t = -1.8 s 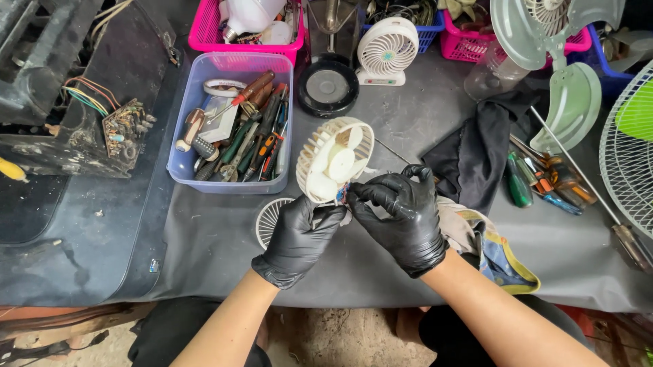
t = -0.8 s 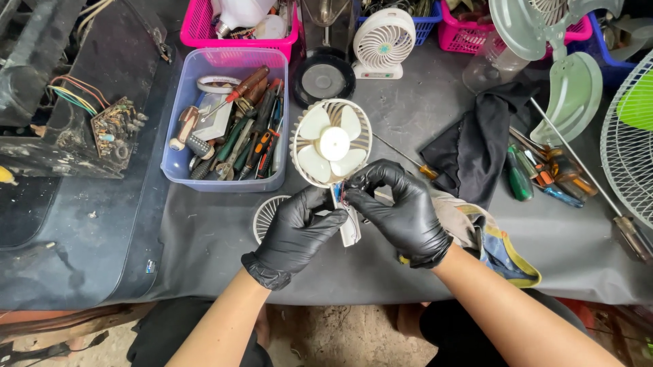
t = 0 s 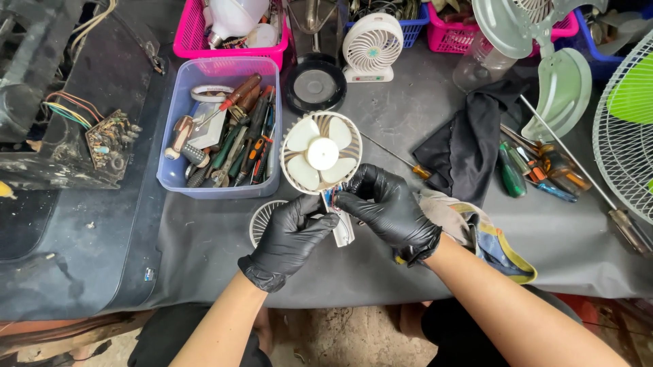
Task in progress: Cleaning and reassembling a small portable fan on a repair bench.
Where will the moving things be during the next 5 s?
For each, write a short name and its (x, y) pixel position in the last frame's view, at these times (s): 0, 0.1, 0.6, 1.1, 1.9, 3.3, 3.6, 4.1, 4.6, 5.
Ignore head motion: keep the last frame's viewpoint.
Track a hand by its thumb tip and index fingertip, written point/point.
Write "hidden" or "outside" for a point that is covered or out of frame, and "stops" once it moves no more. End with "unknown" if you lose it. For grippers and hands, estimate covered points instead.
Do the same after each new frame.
white handheld fan body with blades: (324, 168) (326, 166) (329, 167) (330, 166) (331, 166) (332, 167) (332, 162) (367, 191) (367, 180) (358, 160)
left hand: (338, 213)/(337, 188) (339, 213)/(338, 187) (343, 212)/(344, 187) (343, 214)/(346, 189) (343, 214)/(344, 187) (342, 215)/(342, 188) (342, 218)/(339, 188) (354, 242)/(358, 211) (342, 226)/(345, 198) (327, 206)/(330, 185)
right hand: (328, 196)/(340, 190) (327, 194)/(337, 188) (328, 190)/(334, 186) (329, 190)/(333, 189) (331, 193)/(332, 188) (330, 197)/(331, 184) (351, 181)/(346, 170) (381, 146)/(384, 140) (377, 141)/(378, 129) (359, 154)/(358, 145)

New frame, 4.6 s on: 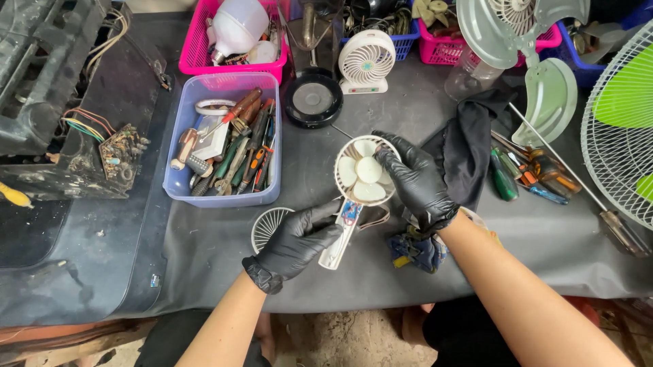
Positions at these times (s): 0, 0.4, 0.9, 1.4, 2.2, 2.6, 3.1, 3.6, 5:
white handheld fan body with blades: (363, 185) (354, 166) (361, 154) (322, 184) (337, 165) (331, 174) (305, 185) (300, 190) (295, 192)
white fan grille cover with handle half: (272, 229) (272, 229) (308, 218) (304, 226) (283, 203) (273, 192) (261, 190) (253, 196) (270, 194)
left hand: (341, 229)/(343, 203) (326, 210)/(328, 190) (307, 255)/(312, 198) (334, 252)/(323, 191) (297, 190)/(267, 158) (310, 191)/(264, 158) (321, 201)/(303, 153) (316, 199)/(284, 155) (267, 171)/(253, 163)
right hand: (371, 147)/(372, 136) (355, 160)/(354, 152) (365, 170)/(363, 149) (334, 202)/(330, 168) (337, 187)/(344, 161) (348, 184)/(340, 174) (320, 207)/(318, 173) (307, 213)/(302, 183) (326, 226)/(334, 220)

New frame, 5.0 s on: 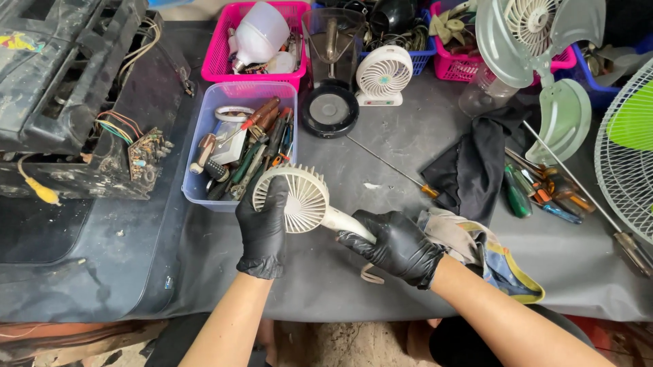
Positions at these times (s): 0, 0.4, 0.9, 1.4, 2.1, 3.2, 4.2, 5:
white handheld fan body with blades: (314, 202) (291, 196) (292, 184) (290, 179) (265, 187) (297, 147) (315, 129) (329, 134)
white fan grille cover with handle half: (300, 204) (279, 194) (280, 177) (276, 174) hidden hidden hidden hidden
left hand: (287, 180)/(273, 171) (259, 170)/(252, 168) (341, 201)/(325, 179) (342, 195)/(326, 175) (311, 189)/(301, 181) (349, 204)/(349, 190) (321, 195)/(325, 181) (331, 202)/(333, 189)
right hand: (344, 237)/(352, 232) (350, 231)/(354, 235) (356, 209)/(350, 217) (350, 216)/(346, 215) (340, 233)/(341, 196) (332, 228)/(325, 216) (406, 190)/(401, 183) (404, 183)/(401, 174)

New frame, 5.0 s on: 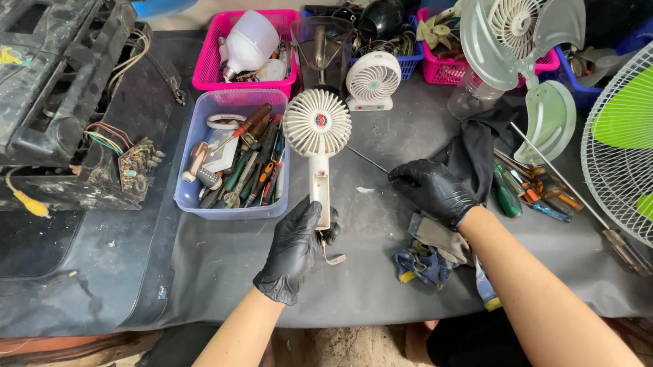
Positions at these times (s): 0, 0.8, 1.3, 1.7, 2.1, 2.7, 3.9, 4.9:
white handheld fan body with blades: (317, 140) (350, 152) (355, 156) (353, 156) (344, 158) (348, 158) (343, 157) (338, 150)
left hand: (321, 207)/(324, 194) (355, 229)/(349, 207) (359, 233)/(350, 212) (359, 233)/(349, 211) (354, 236)/(348, 208) (356, 237)/(347, 208) (355, 236)/(343, 208) (348, 226)/(344, 207)
right hand: (393, 186)/(390, 178) (359, 202)/(361, 205) (358, 208)/(355, 208) (356, 205)/(356, 206) (354, 209)/(351, 208) (353, 209)/(355, 216) (353, 211)/(353, 203) (352, 224)/(351, 216)

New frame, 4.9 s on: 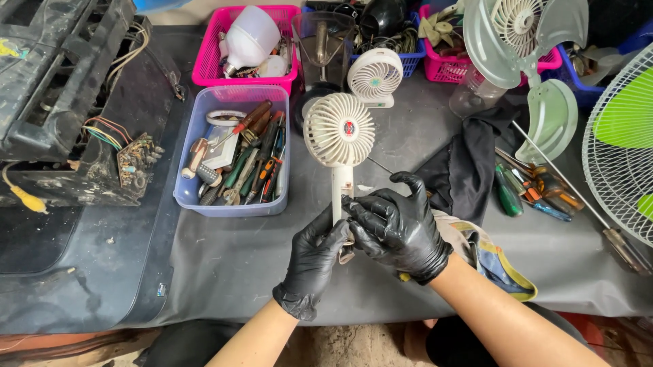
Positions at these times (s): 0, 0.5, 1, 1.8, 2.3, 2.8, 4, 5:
white handheld fan body with blades: (340, 147) (326, 141) (293, 127) (260, 119) (267, 117) (275, 117) (279, 118) (288, 121)
long orange-handled screwdriver: (383, 167) (383, 167) (392, 168) (411, 171) (406, 168) (397, 174) (405, 175) (417, 184)
left hand: (349, 224)/(346, 204) (334, 213)/(331, 195) (306, 198)/(305, 181) (276, 187)/(282, 177) (282, 187)/(284, 170) (286, 190)/(288, 170) (290, 191)/(288, 168) (296, 190)/(298, 173)
right hand: (353, 221)/(353, 213) (403, 164)/(403, 158) (415, 188)/(421, 180) (467, 170)/(466, 160) (472, 170)/(474, 165) (458, 176)/(459, 171) (463, 176)/(463, 173) (479, 198)/(479, 181)

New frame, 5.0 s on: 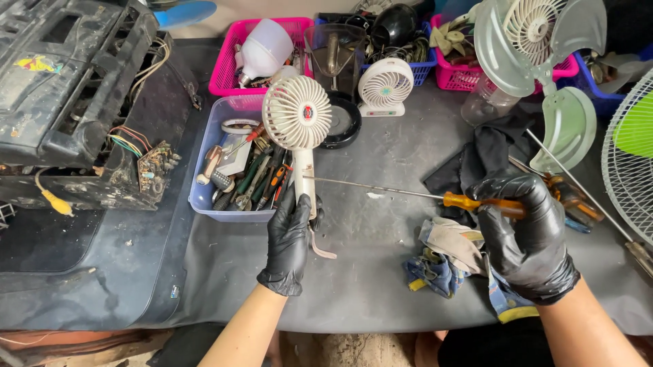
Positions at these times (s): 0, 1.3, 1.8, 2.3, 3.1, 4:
white handheld fan body with blades: (299, 129) (323, 153) (323, 150) (318, 156) (324, 169) (317, 169)
long orange-handled screwdriver: (420, 195) (423, 218) (413, 205) (408, 193) (422, 212) (419, 220)
left hand: (306, 197)/(309, 180) (325, 206)/(320, 189) (326, 205)/(321, 190) (325, 209)/(319, 191) (324, 229)/(325, 210) (322, 230)/(321, 210)
right hand: (489, 207)/(489, 190) (462, 210)/(453, 203) (463, 196)/(450, 182) (473, 172)/(457, 161) (476, 208)/(467, 194) (481, 215)/(464, 202)

